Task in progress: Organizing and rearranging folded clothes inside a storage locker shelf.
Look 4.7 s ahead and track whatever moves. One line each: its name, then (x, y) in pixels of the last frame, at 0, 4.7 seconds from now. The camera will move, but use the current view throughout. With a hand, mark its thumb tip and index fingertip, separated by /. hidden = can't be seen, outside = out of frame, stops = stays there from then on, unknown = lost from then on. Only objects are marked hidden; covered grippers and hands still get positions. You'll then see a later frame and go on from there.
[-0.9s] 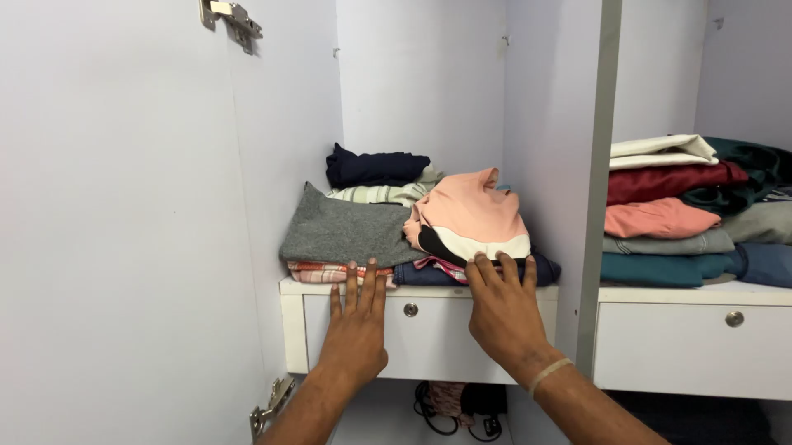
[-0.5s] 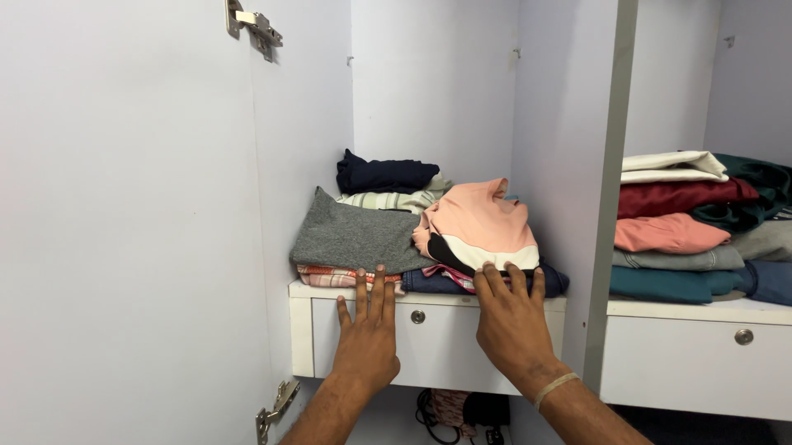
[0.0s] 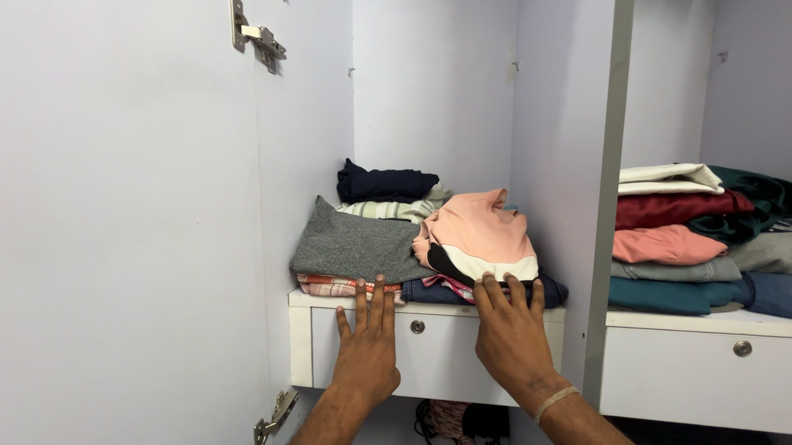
left hand: (375, 365)/(383, 291) (500, 230)/(482, 212)

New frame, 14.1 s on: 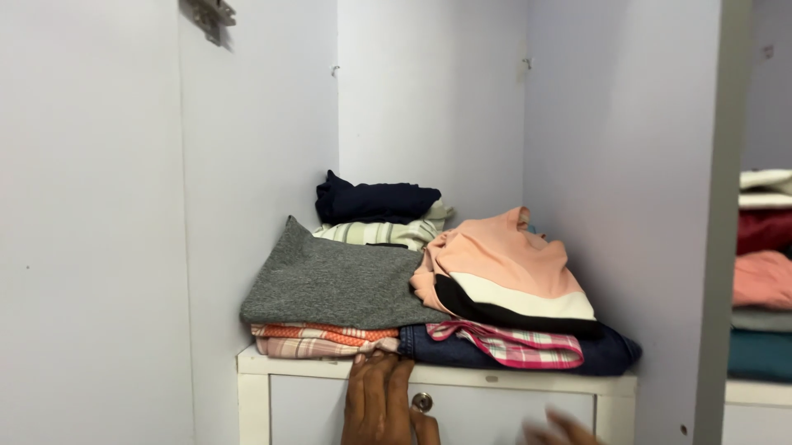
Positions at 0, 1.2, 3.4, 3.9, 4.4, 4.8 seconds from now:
left hand: (414, 408)/(404, 360) (355, 383)/(358, 352) unknown

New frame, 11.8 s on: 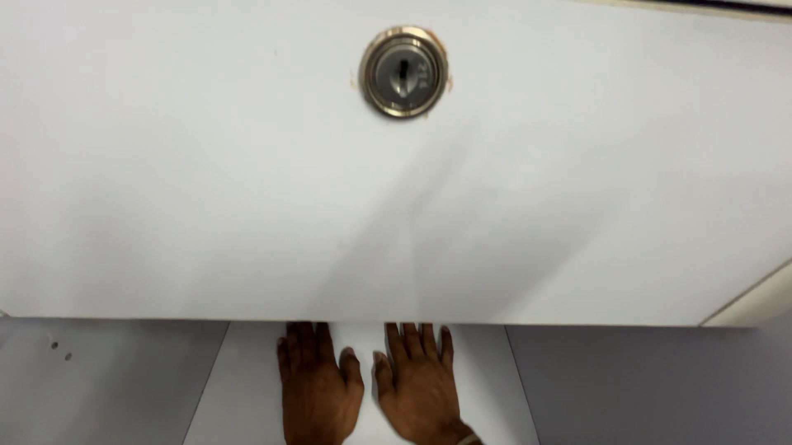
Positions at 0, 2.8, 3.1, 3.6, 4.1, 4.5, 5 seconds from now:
left hand: (350, 349)/(317, 311) (356, 181)/(367, 70) (336, 146)/outside (342, 136)/outside (350, 63)/(344, 30) (341, 33)/(336, 6) unknown
right hand: (380, 355)/(397, 321) (467, 217)/(454, 188) (507, 158)/outside (442, 158)/outside (661, 22)/outside unknown

